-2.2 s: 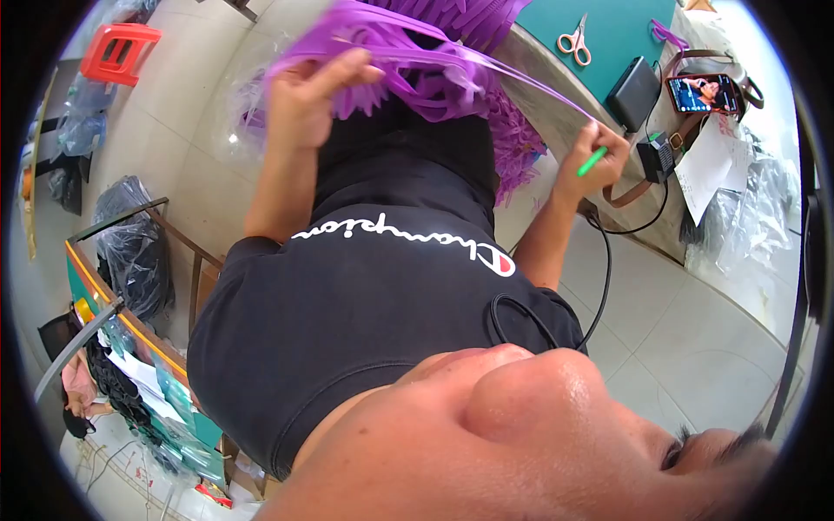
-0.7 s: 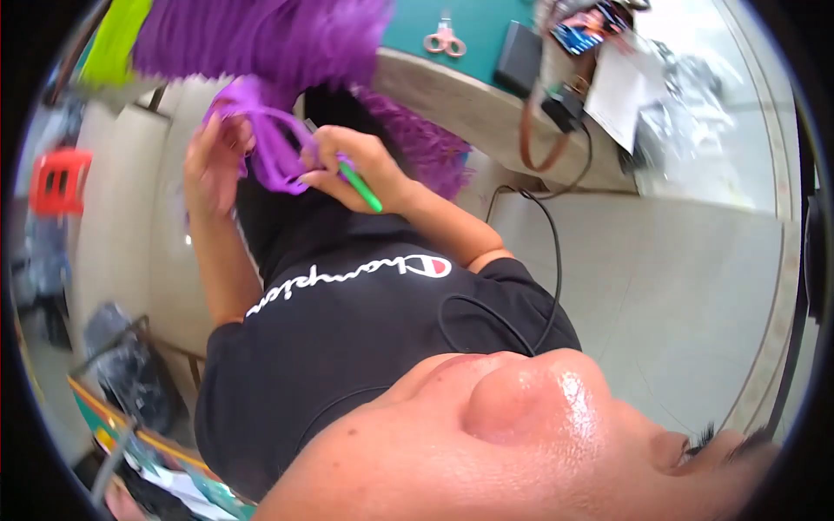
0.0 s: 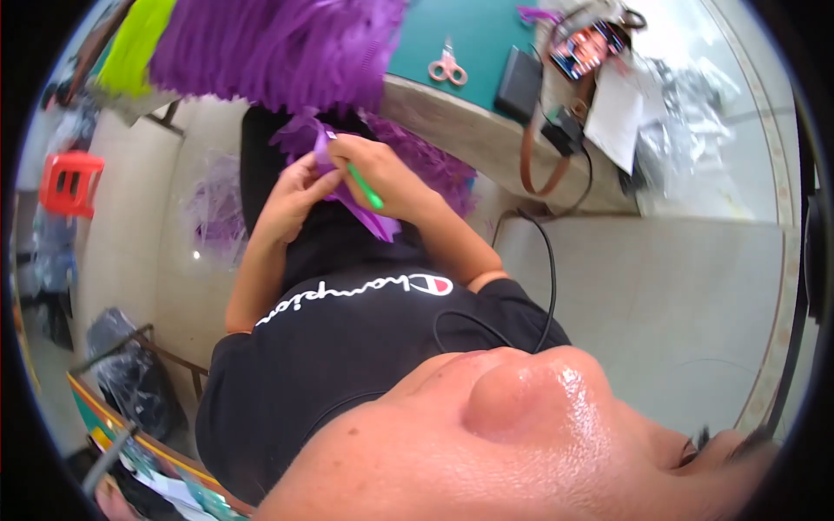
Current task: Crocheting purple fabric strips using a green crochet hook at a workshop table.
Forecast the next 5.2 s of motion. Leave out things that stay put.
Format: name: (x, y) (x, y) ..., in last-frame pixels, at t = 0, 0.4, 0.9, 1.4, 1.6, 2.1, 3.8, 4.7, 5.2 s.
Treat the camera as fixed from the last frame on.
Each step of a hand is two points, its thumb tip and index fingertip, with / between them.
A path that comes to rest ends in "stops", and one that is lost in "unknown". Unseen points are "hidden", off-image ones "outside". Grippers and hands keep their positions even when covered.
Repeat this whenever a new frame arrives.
green-handled hook tool: (362, 184) (391, 173) (391, 163) (410, 139) (421, 140) (400, 138) (377, 140) (493, 185) (459, 186)
bundle of purple strips: (336, 172) (326, 174) (326, 182) (331, 190) (330, 183) (327, 187) (146, 240) (258, 192) (296, 191)
left hand: (337, 172)/(344, 153) (342, 162)/(355, 156) (337, 166)/(323, 150) (338, 172)/(348, 164) (332, 167)/(342, 153) (330, 168)/(330, 154) unknown
right hand: (343, 170)/(347, 164) (353, 156)/(374, 158) (352, 142)/(375, 146) (373, 115)/(383, 113) (390, 123)/(371, 106) (361, 141)/(351, 150) (341, 149)/(354, 133) (446, 145)/(472, 168) (419, 181)/(444, 181)

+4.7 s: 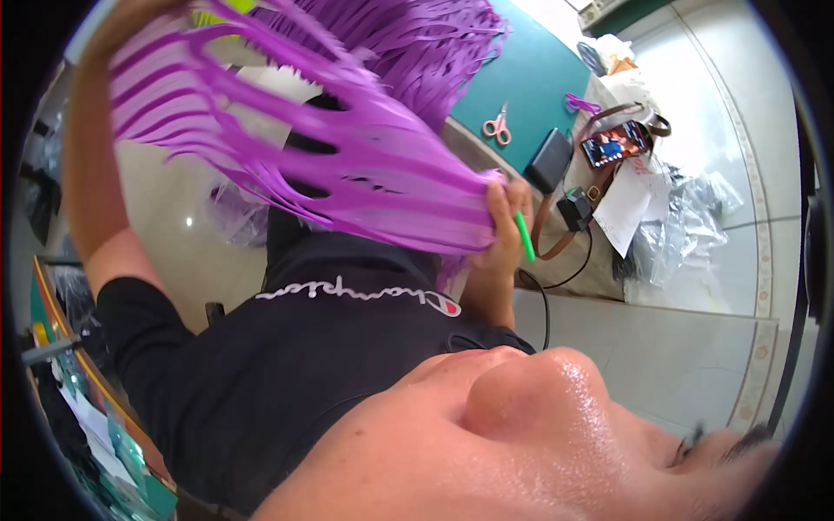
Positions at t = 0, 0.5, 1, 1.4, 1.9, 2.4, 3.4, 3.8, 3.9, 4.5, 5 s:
green-handled hook tool: (523, 232) (481, 230) (340, 154) (433, 167) (462, 182) (468, 201) (455, 183) (574, 122) (545, 105) (429, 221) (470, 184)
bundle of purple strips: (326, 156) (326, 183) (313, 172) (372, 177) (392, 166) (386, 173) (369, 171) (392, 186) (388, 180) (367, 173) (381, 175)
left hand: outside (264, 193)/(251, 221) (275, 155)/(284, 154) (355, 130)/(372, 135) (387, 158)/(388, 133) (390, 161)/(391, 149) (383, 153)/(381, 145) (401, 199)/(404, 193) (400, 190)/(402, 186) (382, 156)/(383, 150) (389, 157)/(390, 156)
right hand: (493, 186)/(508, 212) (446, 215)/(469, 222) (321, 139)/(337, 139) (401, 135)/(423, 151) (420, 154)/(453, 163) (450, 164)/(445, 166) (419, 159)/(422, 159) (539, 91)/(537, 94) (520, 99)/(516, 103) (397, 185)/(403, 176) (430, 158)/(434, 160)

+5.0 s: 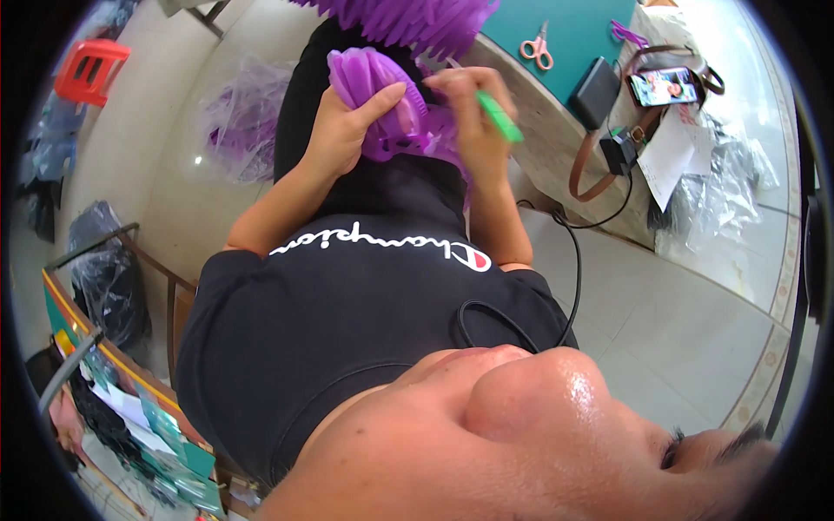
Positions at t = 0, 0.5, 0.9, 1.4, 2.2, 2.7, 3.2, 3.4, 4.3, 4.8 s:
green-handled hook tool: (495, 115) (621, 190) (579, 171) (522, 149) (473, 150) (586, 91) (432, 160) (429, 162) (486, 117) hidden
bundle of purple strips: (388, 107) (416, 113) (372, 109) (379, 102) (365, 95) (372, 118) (365, 111) (364, 109) (375, 107) (361, 106)
left hand: (396, 86)/(398, 83) (340, 53)/(324, 26) (205, 50)/(193, 49) (374, 86)/(343, 21) (381, 90)/(354, 27) (383, 108)/(390, 103) (380, 77)/(382, 78) (380, 77)/(381, 78) (386, 83)/(387, 76) (296, 49)/(287, 33)
right hand: (446, 85)/(451, 87) (621, 170)/(617, 168) (706, 226)/(701, 221) (550, 129)/(480, 135) (457, 108)/(417, 133) (575, 42)/(557, 75) (386, 122)/(400, 124) (383, 119)/(398, 122) (444, 76)/(446, 104) (672, 170)/(665, 172)

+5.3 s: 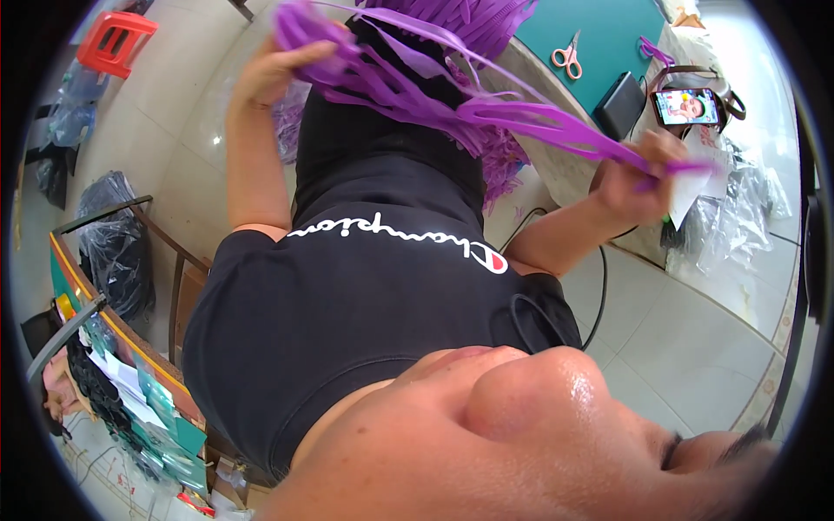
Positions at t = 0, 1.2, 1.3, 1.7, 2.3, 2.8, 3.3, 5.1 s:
green-handled hook tool: hidden (633, 107) (620, 95) (483, 166) (488, 124) (527, 134) (690, 236) (741, 164)
bundle of purple strips: (410, 94) (408, 124) (412, 112) (401, 103) (401, 101) (422, 107) (479, 109) (483, 132)
left hand: (325, 44)/(325, 11) (389, 149)/(425, 124) (413, 104)/(426, 94) (416, 63)/(418, 66) (418, 70)/(414, 70) (425, 87)/(427, 47) (283, 13)/outside (600, 104)/(602, 90)
right hand: (677, 176)/(672, 175) (631, 67)/(599, 83) (619, 68)/(592, 99) (446, 122)/(454, 132) (448, 83)/(446, 115) (489, 83)/(476, 104) (726, 206)/(713, 216) (763, 104)/(755, 114)

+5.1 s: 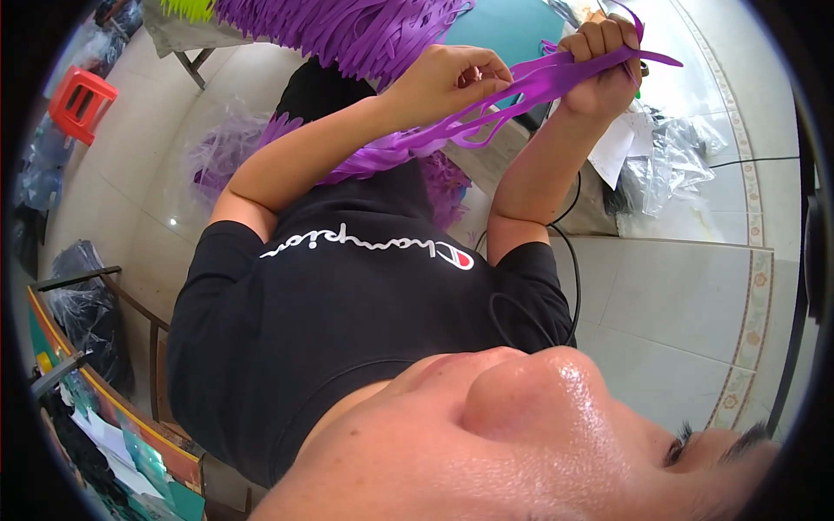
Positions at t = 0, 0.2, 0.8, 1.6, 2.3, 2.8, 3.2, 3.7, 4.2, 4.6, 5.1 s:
green-handled hook tool: (637, 94) (633, 96) (605, 89) (596, 79) (600, 120) (581, 159) (564, 193) (498, 202) (469, 201) (470, 202) (461, 198)
bundle of purple strips: (417, 141) (412, 143) (400, 153) (418, 125) (404, 152) (405, 160) (422, 168) (400, 177) stops
left hand: (506, 92)/(506, 81) (507, 98)/(505, 80) (456, 129)/(448, 115) (461, 126)/(452, 94) (444, 91)/(443, 109) (432, 133)/(433, 120) (404, 137)/(414, 130) (411, 135)/(416, 134) (404, 137)/(410, 135) stops
right hand: (640, 37)/(635, 48) (635, 40)/(629, 49) (595, 35)/(573, 34) (577, 19)/(554, 25) (604, 80)/(589, 100) (574, 124)/(548, 146) (562, 166)/(526, 188) (457, 184)/(460, 189) (422, 187)/(431, 188) (423, 187)/(431, 189) (410, 175)/(420, 180)

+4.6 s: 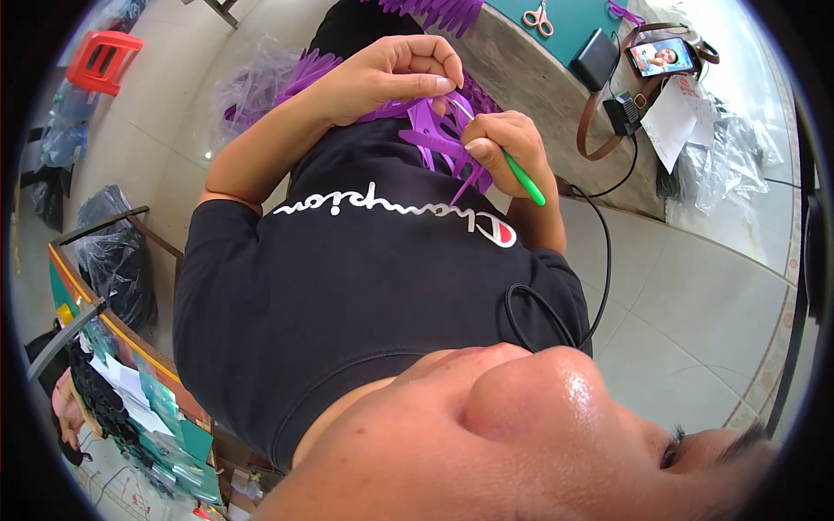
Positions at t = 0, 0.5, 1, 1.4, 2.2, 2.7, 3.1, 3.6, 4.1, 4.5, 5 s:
green-handled hook tool: (517, 173) (508, 164) (528, 155) (606, 154) (530, 118) (487, 103) (469, 91) (502, 81) (580, 56) (560, 57) (530, 61)
bundle of purple strips: (437, 130) (439, 132) (443, 127) (449, 121) (427, 87) (414, 81) (403, 84) (408, 80) (394, 76) (398, 86) (385, 89)
small pink-handled scissors: (538, 17) (538, 17) (538, 17) (538, 17) (538, 17) (538, 17) (538, 17) (538, 17) (538, 17) (524, 29) (506, 45)
left hand: (448, 87)/(455, 83) (447, 91)/(451, 85) (452, 90)/(453, 78) (447, 109)/(459, 89) (490, 48)/(492, 62) outside outside (429, 15)/(460, 27) (422, 27)/(417, 34) (424, 66)/(420, 71) (425, 60)/(427, 83)
right hand: (465, 151)/(474, 149) (451, 131)/(462, 136) (464, 131)/(477, 143) (597, 95)/(569, 123) outside (462, 48)/(486, 67) (437, 57)/(469, 68) (448, 44)/(477, 57) (543, 15)/(523, 22) (538, 13)/(543, 15) (513, 40)/(515, 17)

